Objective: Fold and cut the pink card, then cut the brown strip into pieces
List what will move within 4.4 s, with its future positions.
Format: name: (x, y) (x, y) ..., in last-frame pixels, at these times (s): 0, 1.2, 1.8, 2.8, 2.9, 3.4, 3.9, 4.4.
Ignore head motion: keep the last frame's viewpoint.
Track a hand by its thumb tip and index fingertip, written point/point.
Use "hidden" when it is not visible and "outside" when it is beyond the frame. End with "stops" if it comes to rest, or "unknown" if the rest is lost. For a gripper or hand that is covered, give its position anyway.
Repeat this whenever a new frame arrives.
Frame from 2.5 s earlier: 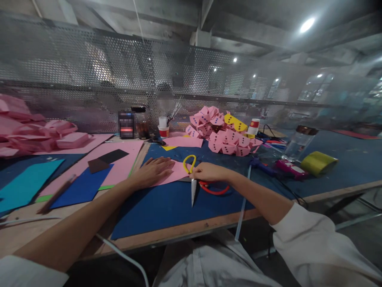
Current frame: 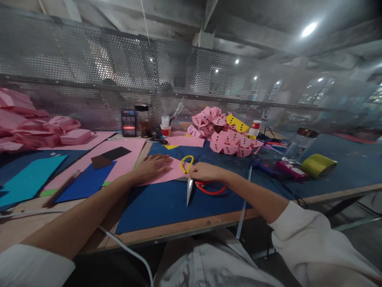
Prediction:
scissors with yellow and red handles: (193, 179) (192, 180) (190, 180) stops
right hand: (188, 177)/(198, 179) (187, 177)/(197, 179) (186, 177)/(196, 180) (184, 178)/(194, 180) stops

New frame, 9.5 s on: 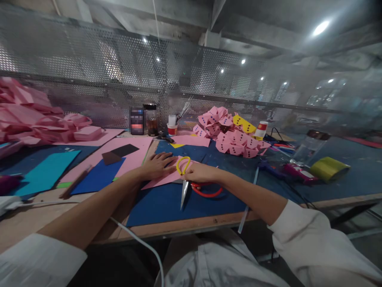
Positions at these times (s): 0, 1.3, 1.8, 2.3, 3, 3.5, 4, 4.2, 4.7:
left hand: (173, 169)/(178, 161) (173, 169)/(180, 164) (172, 169)/(181, 162) (173, 170)/(176, 159) (174, 170)/(176, 159) (168, 178)/(174, 159) stops

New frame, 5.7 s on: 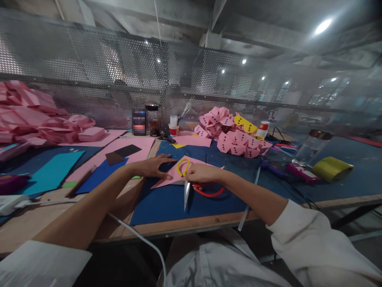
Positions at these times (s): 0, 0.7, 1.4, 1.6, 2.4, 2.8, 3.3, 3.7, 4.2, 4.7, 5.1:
scissors with yellow and red handles: (189, 182) (189, 182) (188, 182) (188, 182) (186, 183) (186, 183) (184, 183) stops
right hand: (185, 180)/(195, 180) (184, 180)/(194, 181) (184, 180)/(193, 180) (184, 181)/(192, 180) (182, 182)/(191, 183) (181, 181)/(192, 182) (181, 182)/(189, 181) stops

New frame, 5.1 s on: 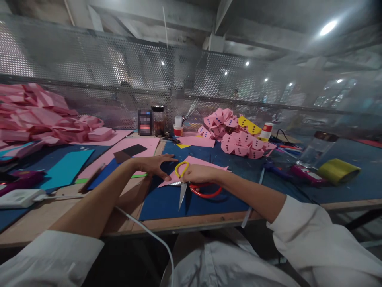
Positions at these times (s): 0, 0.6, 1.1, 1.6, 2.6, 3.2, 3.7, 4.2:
right hand: (185, 182)/(192, 181) (184, 181)/(191, 182) (184, 182)/(189, 183) (185, 182)/(191, 182) (184, 183)/(189, 183) (181, 184)/(186, 186) stops

